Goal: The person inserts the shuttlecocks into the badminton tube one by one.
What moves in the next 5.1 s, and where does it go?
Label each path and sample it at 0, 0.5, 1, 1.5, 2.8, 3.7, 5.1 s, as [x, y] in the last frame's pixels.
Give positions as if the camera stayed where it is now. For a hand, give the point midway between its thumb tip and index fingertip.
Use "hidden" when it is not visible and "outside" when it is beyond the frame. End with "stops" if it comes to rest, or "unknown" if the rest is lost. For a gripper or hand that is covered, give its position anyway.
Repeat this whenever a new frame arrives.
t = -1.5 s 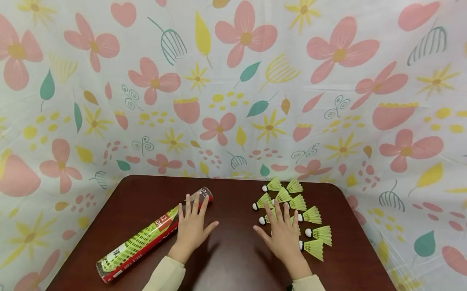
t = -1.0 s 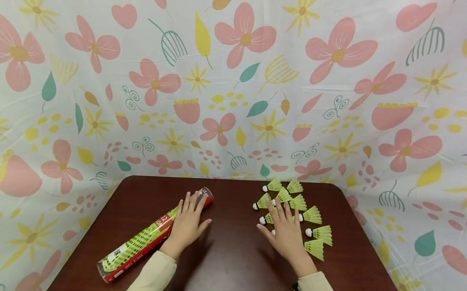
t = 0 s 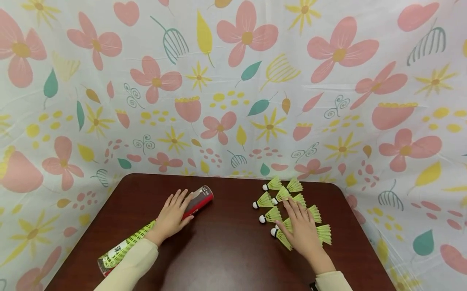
red and green shuttlecock tube: [155, 232] [156, 230] [157, 229] [157, 229] [160, 225] [169, 223] [171, 225]
yellow shuttlecock: [323, 234] [323, 234] [323, 234] [323, 234] [323, 234] [318, 227] [284, 200]
left hand: [200, 205] [197, 205] [198, 207] [197, 210] [199, 210] [207, 213] [208, 222]
right hand: [287, 211] [293, 214] [302, 219] [311, 222] [339, 236] [337, 231] [304, 207]

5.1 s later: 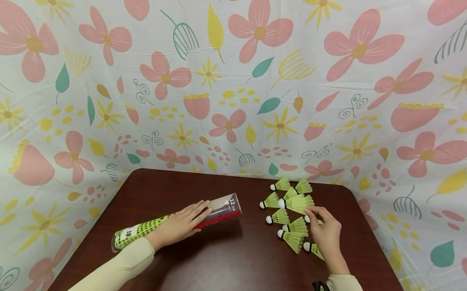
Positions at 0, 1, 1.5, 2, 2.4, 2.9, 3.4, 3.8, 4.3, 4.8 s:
yellow shuttlecock: [294, 204] [262, 203] [254, 205] [247, 207] [245, 206] [243, 208] [243, 210] [242, 207] stops
right hand: [314, 210] [280, 206] [270, 209] [261, 212] [255, 213] [254, 215] [252, 218] [255, 213] [280, 211] [310, 218]

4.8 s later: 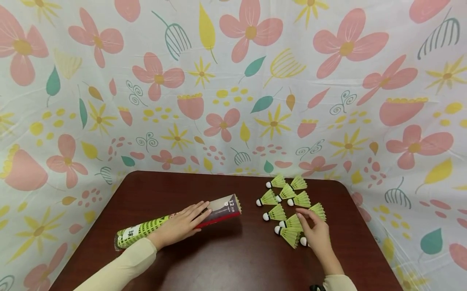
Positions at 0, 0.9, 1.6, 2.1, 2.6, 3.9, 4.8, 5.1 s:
yellow shuttlecock: [306, 242] [306, 242] [314, 244] [313, 239] [315, 231] [285, 198] [250, 201] [245, 201]
right hand: [305, 213] [342, 238] [335, 243] [329, 239] [332, 232] [297, 203] [265, 204] [258, 206]

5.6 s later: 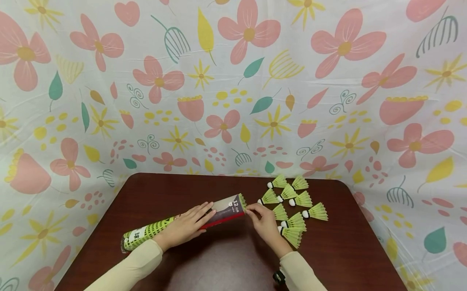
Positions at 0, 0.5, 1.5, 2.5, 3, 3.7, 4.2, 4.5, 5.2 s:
yellow shuttlecock: [295, 222] [295, 222] [295, 222] [295, 222] [295, 222] [296, 223] [301, 215] [300, 210] [286, 198]
right hand: [253, 212] [251, 212] [251, 212] [293, 206] [312, 215] [313, 222] [319, 215] [319, 211] [304, 202]

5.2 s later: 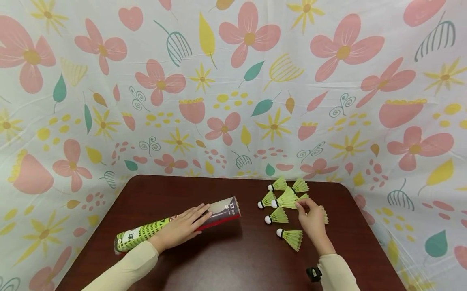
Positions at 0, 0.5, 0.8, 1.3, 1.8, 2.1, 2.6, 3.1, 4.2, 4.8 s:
yellow shuttlecock: [285, 200] [271, 200] [263, 203] [252, 205] [244, 206] [242, 206] [241, 209] hidden hidden hidden
right hand: [304, 204] [290, 204] [281, 208] [270, 210] [259, 214] [256, 214] [251, 216] [253, 219] [300, 216] [310, 230]

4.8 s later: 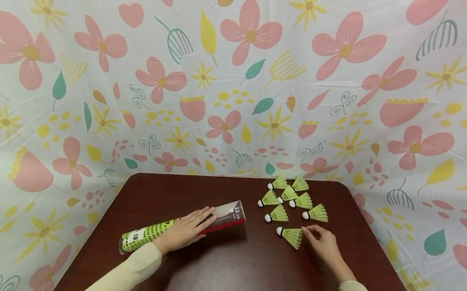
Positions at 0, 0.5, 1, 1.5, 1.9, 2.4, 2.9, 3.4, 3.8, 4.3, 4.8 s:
yellow shuttlecock: [290, 235] [290, 236] [291, 233] [288, 226] [280, 217] [265, 210] [255, 211] [251, 212] [249, 213] [247, 215] hidden
right hand: [310, 228] [304, 234] [306, 233] [303, 228] [296, 221] [280, 212] [267, 213] [259, 215] [257, 216] stops

